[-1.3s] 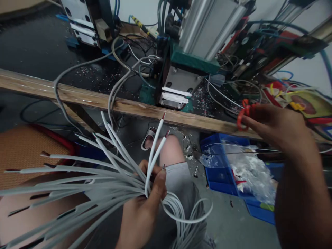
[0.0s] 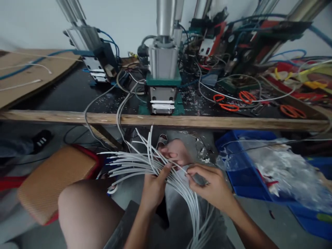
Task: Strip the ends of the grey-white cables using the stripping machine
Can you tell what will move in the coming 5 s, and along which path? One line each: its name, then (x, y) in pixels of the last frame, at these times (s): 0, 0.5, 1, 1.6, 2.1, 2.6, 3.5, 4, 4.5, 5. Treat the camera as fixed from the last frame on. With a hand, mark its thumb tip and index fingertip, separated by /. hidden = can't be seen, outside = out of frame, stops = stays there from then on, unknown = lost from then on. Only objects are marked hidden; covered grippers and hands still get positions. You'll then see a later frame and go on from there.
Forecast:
bundle of grey-white cables: (156, 166) (140, 173) (139, 183) (137, 180) (138, 178) (135, 173) (139, 179) (141, 184) (140, 178) hidden
single grey-white cable: (187, 173) (230, 161) (170, 174) (168, 175) (162, 172) (170, 175) (170, 173) (161, 172) (165, 173) (157, 176)
left hand: (170, 161)/(165, 151) (156, 165)/(161, 177) (157, 168)/(158, 169) (159, 170)/(160, 171) (154, 164)/(153, 167) (157, 170)/(154, 171) (158, 167)/(159, 173) (153, 168)/(158, 172) (155, 163)/(155, 169) unknown
right hand: (190, 174)/(188, 178) (236, 133)/(222, 134) (175, 176)/(168, 179) (165, 177)/(162, 182) (161, 172)/(158, 176) (164, 175)/(161, 178) (166, 171)/(164, 176) (159, 171)/(156, 176) (174, 175)/(156, 168) (164, 178)/(155, 174)

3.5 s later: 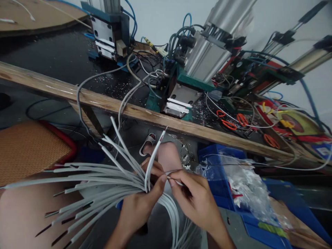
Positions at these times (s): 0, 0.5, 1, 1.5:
single grey-white cable: (176, 182) (165, 178) (170, 180) (163, 184)
left hand: (164, 173)/(162, 180) (156, 172)/(159, 177) (159, 167)/(157, 174) unknown
right hand: (171, 179)/(167, 184) (165, 178)/(159, 182) (179, 185)/(162, 174) (172, 188)/(159, 180)

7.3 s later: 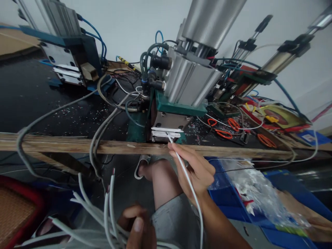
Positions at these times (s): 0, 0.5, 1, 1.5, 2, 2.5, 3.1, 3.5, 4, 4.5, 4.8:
bundle of grey-white cables: hidden outside outside outside (138, 244) (125, 246) outside outside outside outside outside
single grey-white cable: hidden hidden hidden hidden hidden (244, 236) outside outside outside outside outside

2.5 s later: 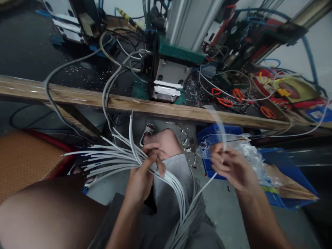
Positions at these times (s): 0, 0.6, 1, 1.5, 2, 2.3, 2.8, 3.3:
bundle of grey-white cables: (136, 160) (145, 177) (145, 186) (140, 186) (134, 178) (138, 178) (135, 185) (129, 183)
single grey-white cable: (220, 163) (179, 169) (178, 172) (175, 168) (170, 168) (168, 166) (165, 166) (157, 164)
left hand: (159, 153)/(160, 146) (170, 165)/(167, 167) (167, 167)/(165, 169) (166, 167)/(165, 168) (162, 161)/(162, 167) (162, 163)/(165, 169) (159, 167)/(158, 167) (156, 166)/(155, 170)
right hand: (222, 151)/(218, 153) (182, 170)/(179, 183) (181, 174)/(179, 185) (178, 171)/(173, 171) (171, 169)/(166, 174) (169, 168)/(163, 174) (166, 169)/(158, 175) (162, 168)/(152, 167)

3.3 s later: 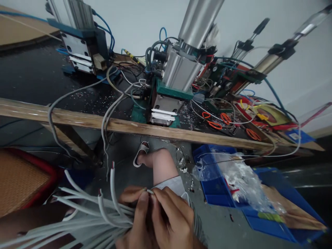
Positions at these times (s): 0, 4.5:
bundle of grey-white cables: (119, 219) (121, 206)
single grey-white cable: (151, 193) (161, 190)
left hand: (150, 195)/(148, 200) (147, 185)/(149, 178)
right hand: (156, 198)/(145, 197) (161, 192)/(151, 188)

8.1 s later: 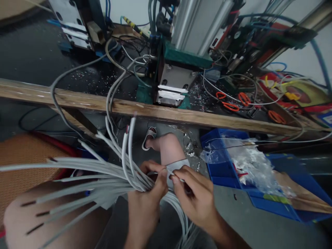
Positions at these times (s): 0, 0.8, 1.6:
single grey-white cable: (176, 177) (167, 175) (171, 177)
left hand: (164, 167)/(161, 173) (158, 168)/(153, 176) unknown
right hand: (176, 176)/(172, 180) (169, 172)/(163, 178) (172, 178)/(168, 185)

